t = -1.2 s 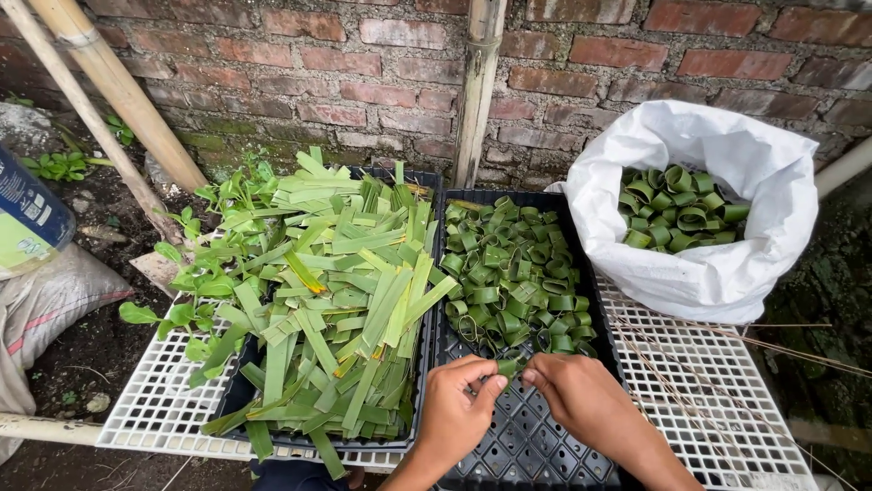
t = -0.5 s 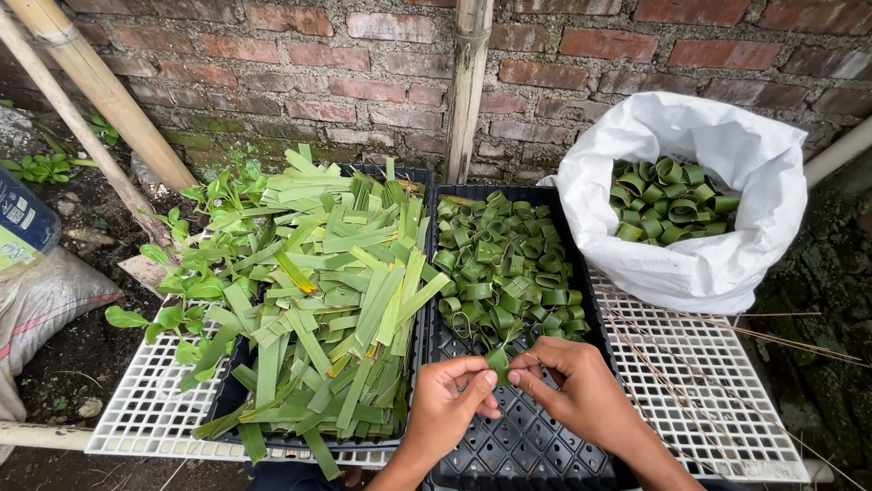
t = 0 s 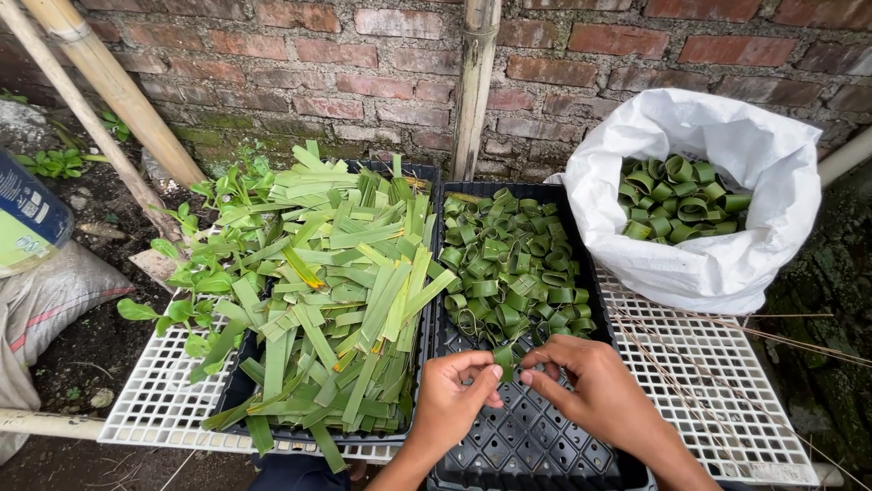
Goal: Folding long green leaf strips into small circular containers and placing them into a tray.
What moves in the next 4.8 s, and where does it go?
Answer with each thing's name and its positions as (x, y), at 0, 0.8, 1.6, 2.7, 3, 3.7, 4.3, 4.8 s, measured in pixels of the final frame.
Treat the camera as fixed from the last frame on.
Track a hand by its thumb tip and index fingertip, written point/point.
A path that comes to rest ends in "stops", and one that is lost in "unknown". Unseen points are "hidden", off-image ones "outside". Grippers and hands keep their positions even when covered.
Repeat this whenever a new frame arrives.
flat green leaf strip: (377, 301) hidden hidden (372, 295) (371, 288) (368, 285) (391, 283) (483, 337)
left hand: (501, 370)/(502, 358) (388, 330)/(389, 317) (445, 235)/(457, 218) (386, 289)/(369, 275) (381, 286)/(359, 269) (378, 281)/(379, 280) (398, 281)/(384, 260) (478, 315)/(482, 311)
right hand: (521, 378)/(519, 368) (564, 357)/(545, 323) (542, 373)/(517, 363) (456, 440)/(455, 398) (465, 433)/(459, 397) (466, 431)/(459, 396) (463, 403)/(457, 359) (499, 379)/(484, 374)

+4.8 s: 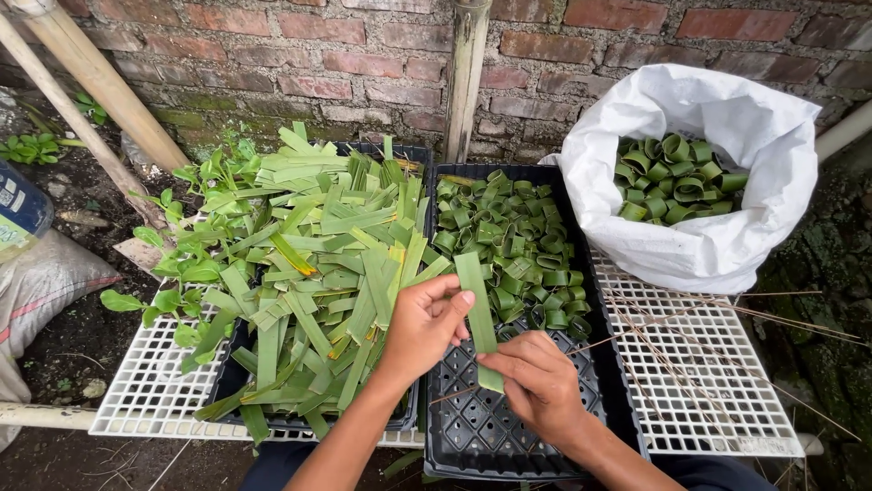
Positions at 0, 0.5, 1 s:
flat green leaf strip: (478, 321) (484, 339) (407, 287)
left hand: (472, 298)/(476, 294) (478, 314)/(485, 305) (394, 268)/(402, 251)
right hand: (494, 362)/(480, 357) (525, 346)/(518, 312) (536, 340)/(524, 344)

